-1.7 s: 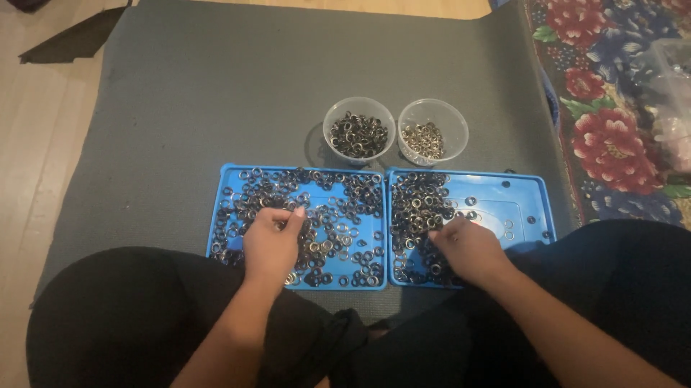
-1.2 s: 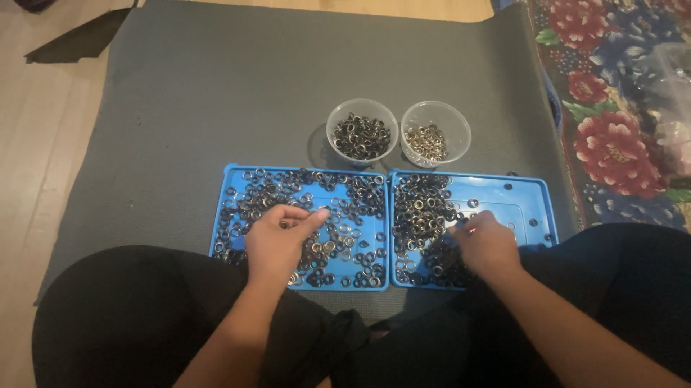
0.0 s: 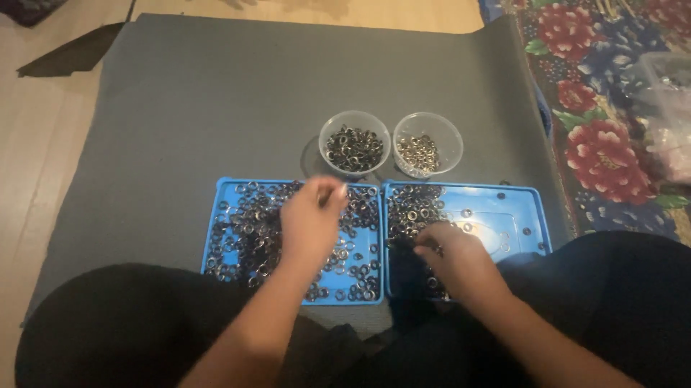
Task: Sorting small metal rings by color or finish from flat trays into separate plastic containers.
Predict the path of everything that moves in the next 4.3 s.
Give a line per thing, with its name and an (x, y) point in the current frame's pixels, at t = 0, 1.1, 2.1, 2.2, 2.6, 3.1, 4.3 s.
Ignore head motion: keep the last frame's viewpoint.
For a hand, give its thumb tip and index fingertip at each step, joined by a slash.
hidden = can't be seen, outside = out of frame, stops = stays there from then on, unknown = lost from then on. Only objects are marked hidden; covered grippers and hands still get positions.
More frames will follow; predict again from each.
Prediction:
bunch of dark metal rings: (432, 246) hidden (364, 141) (363, 144) hidden hidden hidden
left hand: (339, 189)/(340, 188) (277, 198)/(279, 189) (286, 221)/(283, 212) (294, 224)/(289, 215) (311, 241)/(300, 221) (329, 236)/(293, 209) (386, 259)/(372, 224)
right hand: (424, 251)/(418, 238) (407, 200)/(418, 219) (363, 127)/(359, 103) (371, 133)/(365, 109) (430, 239)/(438, 220) (425, 250)/(446, 220) (366, 228)/(369, 218)

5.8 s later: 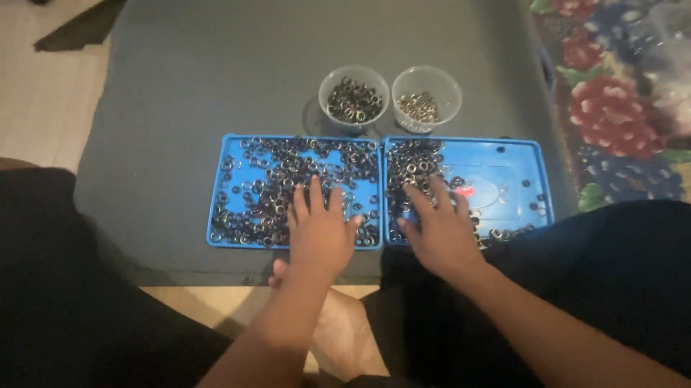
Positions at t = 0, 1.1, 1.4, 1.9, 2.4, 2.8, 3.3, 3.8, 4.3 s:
handful of dark metal rings: hidden hidden hidden hidden hidden (465, 200) (447, 205) hidden hidden
left hand: (355, 218)/(336, 191) (331, 220)/(338, 198) (346, 221)/(327, 196) (335, 208)/(330, 199) (329, 207)/(324, 206) (311, 194)/(305, 188) (312, 208)/(308, 200) (292, 188)/(286, 186) (300, 185)/(287, 193)
right hand: (406, 221)/(410, 189) (438, 206)/(426, 195) (434, 209)/(423, 197) (468, 195)/(456, 189) (427, 224)/(425, 212) (443, 196)/(443, 192) (443, 192)/(443, 188) (451, 195)/(450, 196) (429, 212)/(441, 203)

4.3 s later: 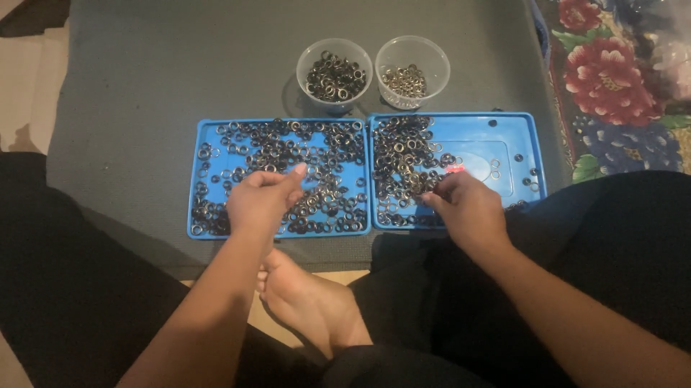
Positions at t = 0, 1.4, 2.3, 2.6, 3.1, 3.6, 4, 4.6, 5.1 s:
handful of dark metal rings: hidden (463, 188) hidden hidden hidden hidden hidden hidden (452, 202)
handful of dark metal rings: hidden (295, 181) hidden hidden hidden hidden (310, 189) (304, 180) (300, 173)
left hand: (299, 174)/(287, 182) (295, 166)/(299, 162) (337, 208)/(326, 200) (336, 195)/(320, 196) (331, 202)/(320, 199) (294, 175)/(303, 186) (300, 180)/(318, 175) (347, 197)/(336, 197) (314, 162)/(311, 170)
right hand: (432, 199)/(444, 190) (462, 166)/(453, 167) (438, 201)/(449, 194) (440, 202)/(459, 192) (452, 184)/(458, 186) (468, 171)/(476, 175) (426, 208)/(428, 201) (425, 203)/(430, 200) (444, 185)/(446, 185)

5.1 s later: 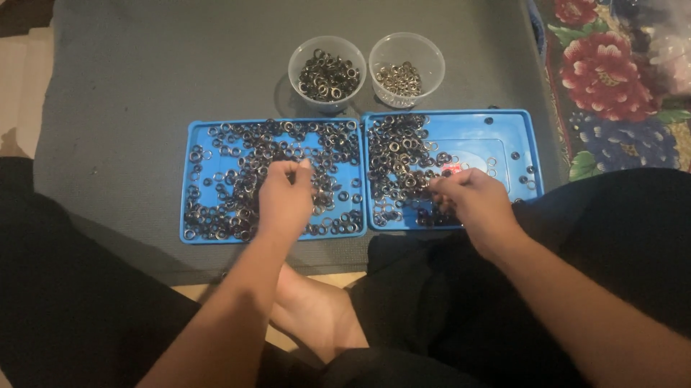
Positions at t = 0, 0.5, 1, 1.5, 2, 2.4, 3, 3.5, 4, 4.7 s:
handful of dark metal rings: (292, 177) (307, 187) hidden hidden hidden hidden hidden hidden hidden hidden
left hand: (306, 165)/(303, 173) (305, 171)/(319, 173) (345, 192)/(333, 182) (333, 164)/(324, 177) (312, 170)/(329, 185) (351, 202)/(336, 193) (342, 208)/(331, 194) (327, 170)/(333, 187) (327, 188)/(333, 180) (355, 229)/(345, 222)
right hand: (436, 185)/(439, 186) (435, 161)/(426, 170) (414, 170)/(418, 166) (413, 179)/(416, 181) (403, 193)/(410, 180) (413, 196)/(418, 194) (433, 176)/(427, 180) (417, 215)/(425, 209) (445, 178)/(445, 181) (407, 216)/(416, 217)

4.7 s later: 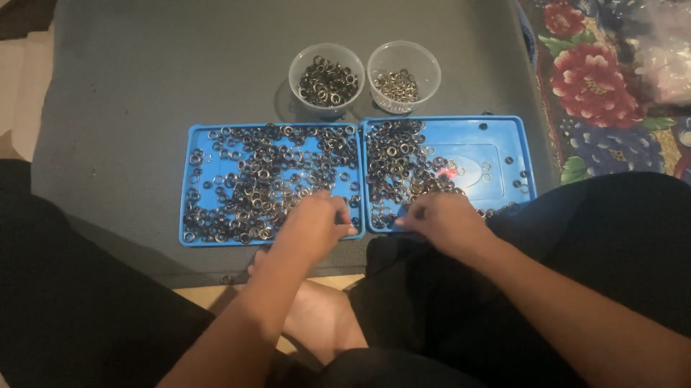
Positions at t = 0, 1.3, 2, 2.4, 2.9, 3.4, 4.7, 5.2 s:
handful of dark metal rings: hidden hidden hidden hidden (422, 215) hidden (429, 193) (408, 162)
handful of dark metal rings: hidden (324, 200) hidden hidden (294, 196) hidden (335, 80) hidden
left hand: (352, 231)/(343, 225) (353, 196)/(338, 209) (342, 231)/(327, 222) (322, 225)/(314, 221) (292, 179)/(301, 177) (293, 166)/(296, 190) (322, 91)/(331, 79) (279, 136)/(284, 124)
right hand: (404, 219)/(413, 220) (411, 194)/(416, 213) (395, 217)/(403, 208) (381, 222)/(385, 211) (412, 196)/(410, 198) (416, 172)/(429, 195) (426, 197)/(421, 200) (395, 176)/(397, 174)

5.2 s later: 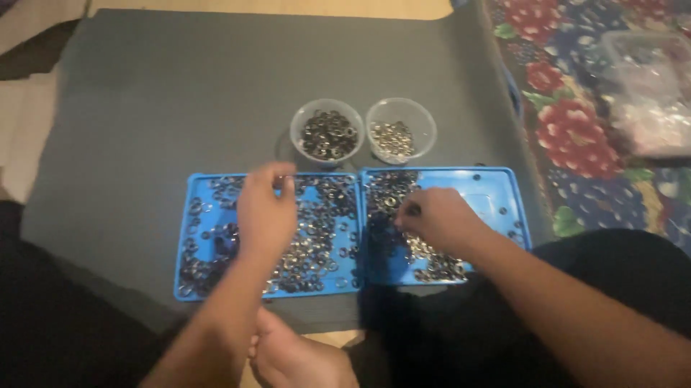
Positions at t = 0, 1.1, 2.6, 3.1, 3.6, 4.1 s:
left hand: (288, 185)/(292, 172) (312, 243)/(322, 235) (318, 255)/(312, 259) (318, 257)/(323, 251) (340, 271)/(336, 270) (345, 273)/(342, 255)
right hand: (401, 224)/(402, 221) (438, 248)/(430, 256) (423, 256)/(422, 235) (438, 237)/(430, 228) (411, 257)/(407, 255) (424, 243)/(414, 241)

